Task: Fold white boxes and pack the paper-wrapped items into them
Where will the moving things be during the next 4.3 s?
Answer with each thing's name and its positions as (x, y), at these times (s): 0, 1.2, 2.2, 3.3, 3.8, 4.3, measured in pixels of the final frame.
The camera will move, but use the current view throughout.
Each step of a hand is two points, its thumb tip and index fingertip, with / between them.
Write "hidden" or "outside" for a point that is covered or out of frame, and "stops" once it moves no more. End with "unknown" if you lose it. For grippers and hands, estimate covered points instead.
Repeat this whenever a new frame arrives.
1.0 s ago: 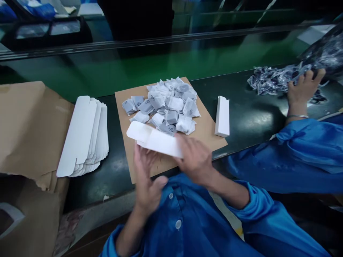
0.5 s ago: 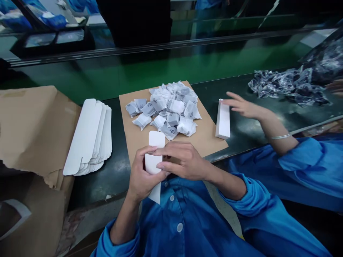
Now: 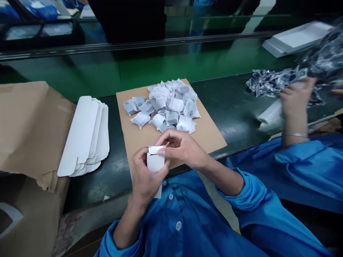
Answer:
long white cardboard box: (156, 168) (150, 154) (147, 167) (140, 170) (142, 165) (217, 127)
long white cardboard box: (76, 136) (76, 136) (76, 136) (76, 136) (76, 136) (81, 130)
small paper-wrapped item: (184, 124) (184, 123) (186, 150) (174, 157) hidden hidden
left hand: (166, 159)/(149, 145) (131, 139)/(124, 135) (157, 170)/(158, 154) (158, 169)/(173, 168) (167, 167)/(176, 157) (89, 147)/(86, 139)
right hand: (156, 154)/(156, 146) (187, 130)/(179, 127) (190, 157)/(188, 144) (174, 158)/(170, 151) (168, 155)/(165, 141) (216, 110)/(212, 102)

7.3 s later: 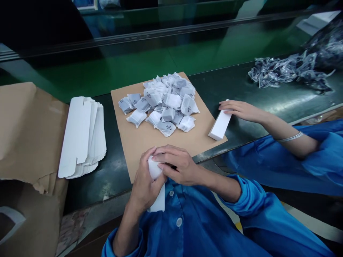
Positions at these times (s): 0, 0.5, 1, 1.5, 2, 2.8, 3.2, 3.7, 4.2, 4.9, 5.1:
long white cardboard box: (156, 182) (148, 153) (149, 160) (144, 162) (141, 165) (141, 170) (135, 165) (134, 165) (132, 167) (220, 123) (228, 119)
small paper-wrapped item: (168, 114) (170, 116) (183, 145) (188, 136) (175, 157) (184, 165) (181, 148) (183, 133) (165, 151) hidden hidden
left hand: (164, 167)/(154, 148) (133, 142)/(117, 133) (155, 168)/(159, 152) (149, 167)/(150, 154) (152, 169)/(156, 154) (151, 176)/(172, 175) (142, 166)/(165, 156) (139, 166)/(163, 157) (141, 169)/(165, 162) (101, 149)/(78, 133) (82, 147)/(82, 139)
right hand: (159, 167)/(150, 162) (174, 117)/(171, 111) (193, 141)/(184, 136) (195, 143)/(190, 134) (184, 159)/(175, 153) (196, 160)/(184, 156) (188, 150)/(179, 142) (181, 146)/(182, 132) (169, 156)/(164, 146) (236, 99)/(233, 94) (227, 95)/(224, 89)

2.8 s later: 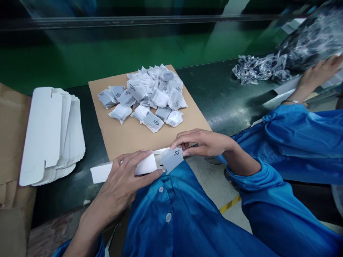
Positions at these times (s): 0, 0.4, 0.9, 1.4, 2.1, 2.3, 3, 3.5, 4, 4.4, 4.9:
long white cardboard box: (126, 168) (120, 163) (118, 163) (116, 165) (206, 116) (213, 111) (213, 111) (213, 111) hidden hidden hidden
long white cardboard box: (41, 136) (41, 136) (41, 136) (41, 136) (41, 136) (39, 129) (136, 158) (152, 156) (122, 160) (131, 167) (131, 169)
small paper-wrapped item: (171, 159) (169, 143) (170, 128) (151, 147) hidden hidden hidden hidden hidden hidden hidden
left hand: (138, 173)/(160, 170) (128, 164)/(152, 152) (125, 164)/(151, 153) (126, 167)/(152, 158) (77, 148)/(43, 131) (53, 147)/(52, 137) (112, 158)/(110, 156) (125, 161)/(127, 157) (138, 146)/(109, 133) (141, 155)/(133, 145) (149, 155)/(108, 135)
right hand: (183, 154)/(171, 151) (175, 144)/(167, 137) (168, 141)/(169, 126) (156, 151)/(150, 142) (221, 93)/(218, 88) (213, 89)/(210, 83) (152, 164)/(147, 144) (160, 159)/(149, 147) (135, 186)/(128, 150) (143, 115)/(141, 127) (131, 150)/(131, 146)

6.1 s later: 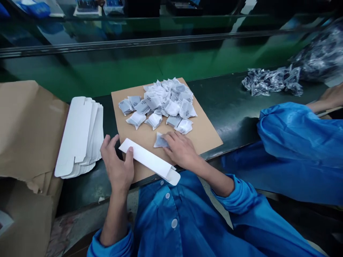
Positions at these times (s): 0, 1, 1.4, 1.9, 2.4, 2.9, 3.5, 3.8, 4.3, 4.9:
long white cardboard box: (150, 161) (138, 169) (138, 171) (219, 130) (230, 117) stops
long white cardboard box: (73, 136) (73, 136) (73, 136) (73, 136) (137, 127) (161, 159) (162, 139) (146, 162) (152, 172) (151, 174)
small paper-wrapped item: (162, 141) (170, 151) (168, 156) hidden hidden hidden hidden hidden hidden hidden
left hand: (131, 148)/(118, 136) (149, 170)/(169, 160) (148, 169)/(168, 163) (111, 146)/(89, 127) (136, 159)/(133, 145) (137, 158)/(139, 153) (135, 160)/(121, 141) (159, 152)/(139, 139) (160, 160)/(151, 151) (159, 161)/(148, 142)
right hand: (164, 144)/(162, 137) (174, 157)/(166, 148) (170, 158)/(161, 150) (226, 109)/(221, 103) (141, 144)/(140, 128) (162, 170)/(155, 144) (173, 147)/(171, 133) (153, 183)/(150, 153) (156, 135)/(160, 143) (152, 158)/(151, 153)

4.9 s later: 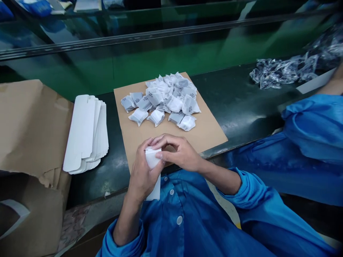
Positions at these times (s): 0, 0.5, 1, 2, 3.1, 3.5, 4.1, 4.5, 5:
long white cardboard box: (154, 171) (147, 165) (147, 158) (134, 165) (198, 135) (223, 119) stops
long white cardboard box: (80, 133) (80, 133) (80, 133) (80, 133) (80, 133) (83, 128) (159, 158) (170, 158) (142, 156)
small paper-wrapped item: (156, 117) (156, 117) (162, 131) (172, 147) hidden hidden hidden hidden hidden
left hand: (162, 158)/(150, 139) (131, 141)/(128, 136) (148, 153)/(142, 135) (147, 164)/(165, 157) (140, 154)/(138, 138) (98, 147)/(95, 139) (134, 155)/(136, 154) (142, 163)/(143, 159) (153, 153)/(126, 139)
right hand: (155, 156)/(153, 151) (158, 121)/(149, 121) (169, 131)/(158, 123) (179, 152)/(172, 143) (211, 121)/(209, 109) (181, 123)/(178, 112) (165, 165)/(160, 138) (171, 166)/(161, 153) (153, 179)/(147, 152)

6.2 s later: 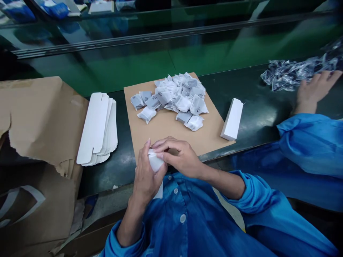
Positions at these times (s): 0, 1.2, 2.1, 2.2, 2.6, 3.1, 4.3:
long white cardboard box: (156, 171) (150, 154) (145, 159) (144, 157) (143, 159) (197, 151) (261, 106)
small paper-wrapped item: (147, 114) (166, 131) (184, 141) (178, 157) (172, 153) hidden hidden
left hand: (164, 159)/(149, 139) (155, 169)/(167, 157) (150, 165)/(169, 163) (153, 165)/(172, 165) (157, 163)/(175, 162) (177, 169)/(179, 150) (116, 136)/(97, 122)
right hand: (156, 155)/(153, 153) (168, 130)/(166, 127) (184, 148)/(183, 132) (184, 163)/(178, 149) (174, 158)/(168, 144) (205, 130)/(195, 117) (229, 119)/(228, 107)

